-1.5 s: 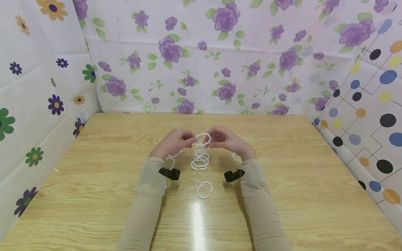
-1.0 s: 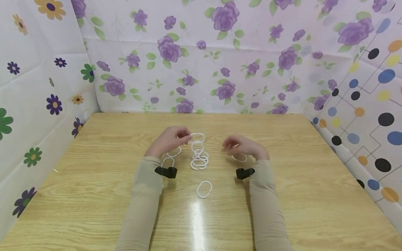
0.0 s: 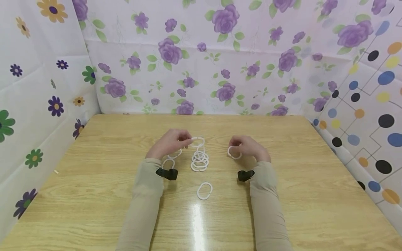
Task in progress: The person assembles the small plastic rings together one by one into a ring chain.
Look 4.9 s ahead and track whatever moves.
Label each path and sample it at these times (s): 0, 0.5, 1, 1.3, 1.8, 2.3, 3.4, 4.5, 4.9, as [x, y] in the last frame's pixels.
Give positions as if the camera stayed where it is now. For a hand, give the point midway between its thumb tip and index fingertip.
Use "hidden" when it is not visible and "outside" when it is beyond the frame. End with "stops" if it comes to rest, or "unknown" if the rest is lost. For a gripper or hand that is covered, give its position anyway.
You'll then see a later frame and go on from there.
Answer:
white plastic ring: [234, 152] [218, 146] [209, 146] [208, 143] [210, 141] [207, 142] [205, 138] [198, 139] [194, 133]
left hand: [190, 141] [192, 143] [195, 144] [195, 145] [198, 146] [198, 145] [195, 144] [190, 139] [186, 134]
right hand: [227, 147] [218, 141] [210, 140] [208, 138] [209, 136] [206, 138] [207, 139] [201, 146] [200, 146]

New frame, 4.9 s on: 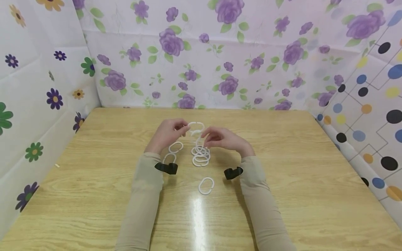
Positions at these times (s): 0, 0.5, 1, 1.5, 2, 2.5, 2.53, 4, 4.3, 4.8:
white plastic ring: [206, 185] [206, 185] [207, 187] [201, 139] [201, 113] [200, 116] [200, 116] [194, 125] stops
right hand: [202, 140] [200, 160] [205, 180] [205, 139] [203, 116] [201, 121] [201, 121] [192, 130] [191, 130] [194, 128]

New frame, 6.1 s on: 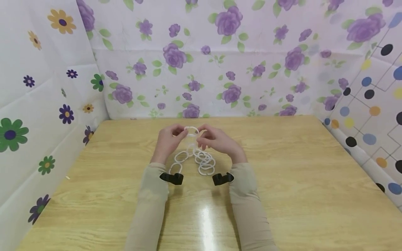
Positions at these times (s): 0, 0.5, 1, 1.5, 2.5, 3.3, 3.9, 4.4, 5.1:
white plastic ring chain: [202, 156] [197, 145] [197, 149] [199, 148] [202, 156] stops
white plastic ring: [192, 131] [194, 135] [195, 134] [195, 135] [196, 138] [200, 139] [200, 139] [199, 141] hidden
white plastic ring: [175, 169] [175, 169] [176, 169] [187, 171] [199, 131] [207, 125] [205, 129] [203, 132] [202, 135]
left hand: [185, 131] [186, 135] [187, 134] [187, 135] [189, 138] [193, 140] [194, 140] stops
right hand: [195, 136] [186, 159] [172, 167] [182, 170] [200, 134] [207, 130] [204, 136] [202, 139] [203, 133]

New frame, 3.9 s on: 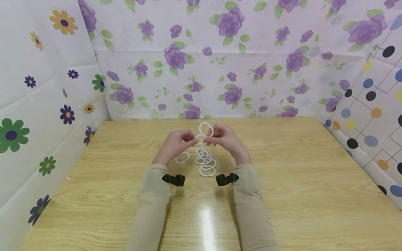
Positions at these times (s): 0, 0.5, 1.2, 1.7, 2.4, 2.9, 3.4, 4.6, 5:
white plastic ring chain: [205, 158] [205, 158] [204, 158] [203, 158] [206, 165] [203, 150] [203, 149] [208, 158] [208, 158]
white plastic ring: [206, 130] [204, 133] [203, 136] [201, 139] [196, 131] [198, 134] [198, 135] [199, 138] [199, 139]
white plastic ring: [182, 158] [182, 158] [182, 158] [182, 158] [182, 158] [181, 159] [188, 166] [212, 139] [211, 140]
left hand: [195, 141] [196, 142] [196, 144] [200, 142] [191, 132] [193, 135] [193, 135] [194, 139] [194, 140]
right hand: [204, 137] [203, 140] [204, 134] [203, 138] [188, 157] [177, 158] [184, 165] [212, 139] [212, 140]

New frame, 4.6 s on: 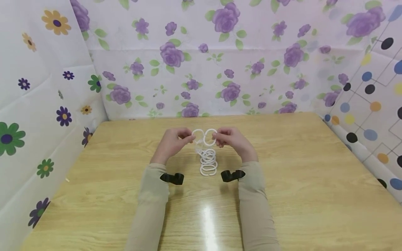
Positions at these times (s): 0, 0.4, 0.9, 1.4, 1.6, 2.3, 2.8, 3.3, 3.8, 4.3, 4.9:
white plastic ring chain: [207, 156] [207, 157] [208, 157] [208, 157] [208, 156] [209, 156] [214, 155] [217, 154] stops
white plastic ring: [197, 136] [198, 137] [204, 142] [207, 144] [207, 143] hidden hidden hidden hidden hidden hidden
white plastic ring: [210, 137] [210, 138] [207, 140] [213, 133] [212, 132] [217, 131] [238, 136] [250, 138] [260, 140] [265, 140] [270, 140]
left hand: [192, 137] [193, 139] [197, 141] [200, 146] [199, 145] [200, 171] [203, 167] [190, 168] [178, 164] [170, 162] [166, 161]
right hand: [210, 137] [210, 138] [207, 138] [213, 132] [213, 132] [218, 134] [236, 136] [249, 137] [259, 139] [264, 138] [268, 139]

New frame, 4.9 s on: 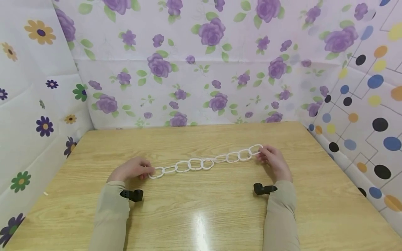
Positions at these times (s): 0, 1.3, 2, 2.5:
white plastic ring: [256, 149] [255, 160] [251, 163] [255, 160]
left hand: [151, 172] [144, 171] [144, 167] [143, 167]
right hand: [254, 149] [261, 151] [252, 159] [254, 158]

